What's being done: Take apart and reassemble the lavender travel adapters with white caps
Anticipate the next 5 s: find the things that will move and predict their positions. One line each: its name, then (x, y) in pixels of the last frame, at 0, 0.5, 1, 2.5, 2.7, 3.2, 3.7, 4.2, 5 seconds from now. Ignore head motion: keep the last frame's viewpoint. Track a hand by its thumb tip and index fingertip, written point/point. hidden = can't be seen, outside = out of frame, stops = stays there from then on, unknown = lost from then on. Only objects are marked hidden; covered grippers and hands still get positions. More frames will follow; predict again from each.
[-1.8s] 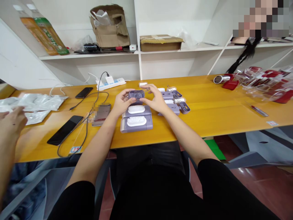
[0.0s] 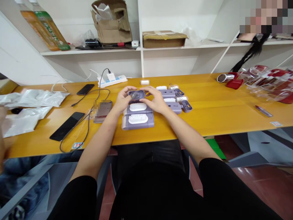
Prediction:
lavender end cap: (137, 95) (140, 92) (150, 87) (155, 93) stops
lavender adapter with white oval top: hidden (132, 97) (136, 96) (139, 93) stops
left hand: (136, 95)/(135, 89) (135, 92)/(133, 86) (134, 96)/(129, 87) (138, 98)/(133, 87) (138, 99)/(133, 87) stops
right hand: (138, 100)/(138, 90) (140, 96)/(141, 87) (151, 85)/(153, 81) (151, 84)/(152, 87) (149, 85)/(151, 88) (146, 90)/(152, 89) stops

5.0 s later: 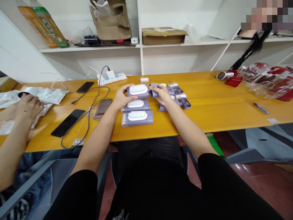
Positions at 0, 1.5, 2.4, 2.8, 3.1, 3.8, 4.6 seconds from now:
lavender end cap: (154, 90) (154, 88) (152, 86) (152, 88) (153, 88) (151, 85) (130, 96)
lavender adapter with white oval top: (138, 92) (139, 91) (140, 89) (139, 89) (140, 89) (137, 85) (127, 85)
left hand: (138, 98)/(134, 85) (141, 98)/(136, 84) (140, 95)/(134, 82) (138, 97)/(133, 82) (139, 97)/(134, 82) (135, 91)/(121, 72) (121, 79)/(127, 81)
right hand: (146, 86)/(151, 84) (148, 84)/(150, 82) (148, 83)/(148, 78) (143, 99)/(146, 78) (144, 100)/(146, 81) (144, 91)/(146, 78) (133, 92)/(136, 87)

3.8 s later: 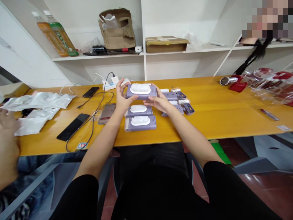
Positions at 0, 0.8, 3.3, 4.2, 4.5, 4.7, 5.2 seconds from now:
lavender end cap: (154, 91) (134, 101) (130, 103) hidden hidden hidden hidden
lavender adapter with white oval top: (141, 91) (131, 91) (129, 94) (132, 92) (134, 95) (134, 97) (135, 98)
small white roller: (148, 85) (148, 85) (147, 90) (130, 75) (129, 83) (130, 85) (130, 88)
left hand: (139, 97)/(125, 78) (126, 85)/(131, 87) (124, 87)/(129, 88) (131, 91)/(127, 83) (133, 94)/(129, 86) (134, 95)/(130, 88) (132, 90)/(131, 89)
right hand: (148, 97)/(149, 84) (137, 98)/(140, 92) (149, 95)/(147, 90) (132, 77)/(125, 72) (132, 83)/(124, 82) (133, 86)/(126, 84) (132, 89)/(126, 85)

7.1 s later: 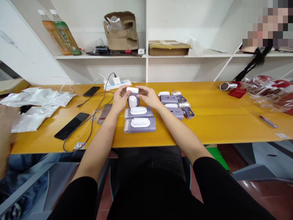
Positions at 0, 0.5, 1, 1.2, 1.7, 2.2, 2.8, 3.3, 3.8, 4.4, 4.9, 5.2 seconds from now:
lavender adapter with white oval top: (133, 100) (134, 98) (134, 98) (134, 97) (129, 92) (128, 91) (131, 93) (133, 94) (133, 92) (134, 92) stops
small white roller: (132, 90) (134, 88) (135, 87) (135, 87) (125, 79) (120, 80) (121, 85) hidden hidden hidden hidden hidden
left hand: (131, 91)/(130, 87) (135, 96)/(131, 88) (137, 100)/(132, 88) (137, 101)/(133, 89) (131, 90)/(127, 85) unknown
right hand: (136, 96)/(133, 88) (137, 94)/(137, 87) (137, 94)/(137, 87) (137, 93)/(137, 87) (129, 86)/(129, 77) (129, 94)/(125, 87) (133, 93)/(131, 91) (134, 95)/(131, 91) (135, 96)/(131, 85) (135, 92)/(134, 84) (137, 89)/(135, 84) (136, 89)/(134, 84)

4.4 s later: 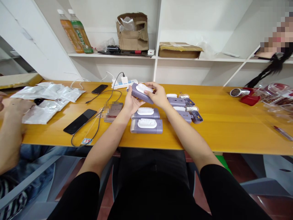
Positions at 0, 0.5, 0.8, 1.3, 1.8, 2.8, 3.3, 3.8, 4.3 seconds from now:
lavender end cap: hidden hidden hidden (147, 92) (137, 101) (135, 112) (135, 111) (145, 104) (154, 96)
lavender adapter with white oval top: (143, 92) (144, 92) (144, 92) (137, 89) (134, 94) (140, 102) (139, 101) (143, 96) (144, 94)
clear plastic cap: hidden hidden hidden (157, 96) (155, 94) (146, 89) (145, 87) (139, 84) (135, 92)
left hand: (130, 84)/(139, 84) (132, 85)/(140, 84) (132, 85)/(140, 84) (128, 85)/(130, 84) (129, 87)/(134, 86) (139, 92)/(146, 94) unknown
right hand: (144, 92)/(143, 85) (146, 90)/(145, 85) (144, 90)/(143, 84) (148, 82)/(148, 78) (153, 97)/(156, 94) (152, 95)/(142, 86) (150, 97)/(140, 88) (148, 91)/(144, 78) (148, 103)/(146, 92)

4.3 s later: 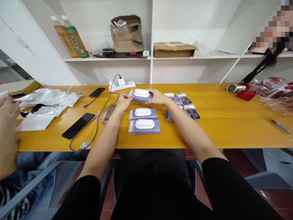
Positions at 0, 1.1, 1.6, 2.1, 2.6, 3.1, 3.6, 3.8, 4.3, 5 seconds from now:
lavender adapter with white oval top: (141, 95) (143, 99) (143, 90) stops
lavender adapter with white oval top: (143, 113) (143, 107) (143, 95) stops
lavender adapter with white oval top: (145, 126) (144, 117) (143, 103) stops
clear plastic cap: (131, 94) (134, 100) (136, 91) stops
lavender slotted adapter body: (169, 116) (169, 116) (169, 116) (169, 116) (176, 116) (163, 118) (150, 118) (149, 119) (145, 117) (145, 114)
lavender end cap: (194, 114) (194, 114) (194, 114) (194, 114) (194, 114) (194, 114) (194, 114) (194, 117) (176, 120) (167, 118)
left hand: (134, 95)/(127, 96) (133, 122)/(140, 105) (141, 94)/(140, 90) (136, 103)/(135, 87) (164, 119)/(167, 108) (164, 128)/(164, 107) (148, 127)/(151, 110) (148, 128)/(151, 112) (144, 125)/(147, 110) (152, 123)/(152, 113)
right hand: (145, 104)/(143, 93) (153, 125)/(143, 101) (151, 108)/(144, 92) (149, 104)/(145, 87) (182, 109)/(179, 107) (167, 120)/(163, 115) (189, 108)/(196, 110) (187, 115)/(194, 112) (172, 119)/(172, 115) (159, 115)/(160, 117)

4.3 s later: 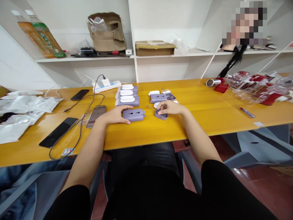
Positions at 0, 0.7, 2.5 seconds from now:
lavender end cap: (161, 115) (153, 114) (163, 114)
left hand: (131, 123)/(133, 108) (138, 120)/(138, 110) (131, 124)/(132, 110)
right hand: (157, 114)/(158, 111) (145, 112)/(146, 114) (158, 104)/(159, 105)

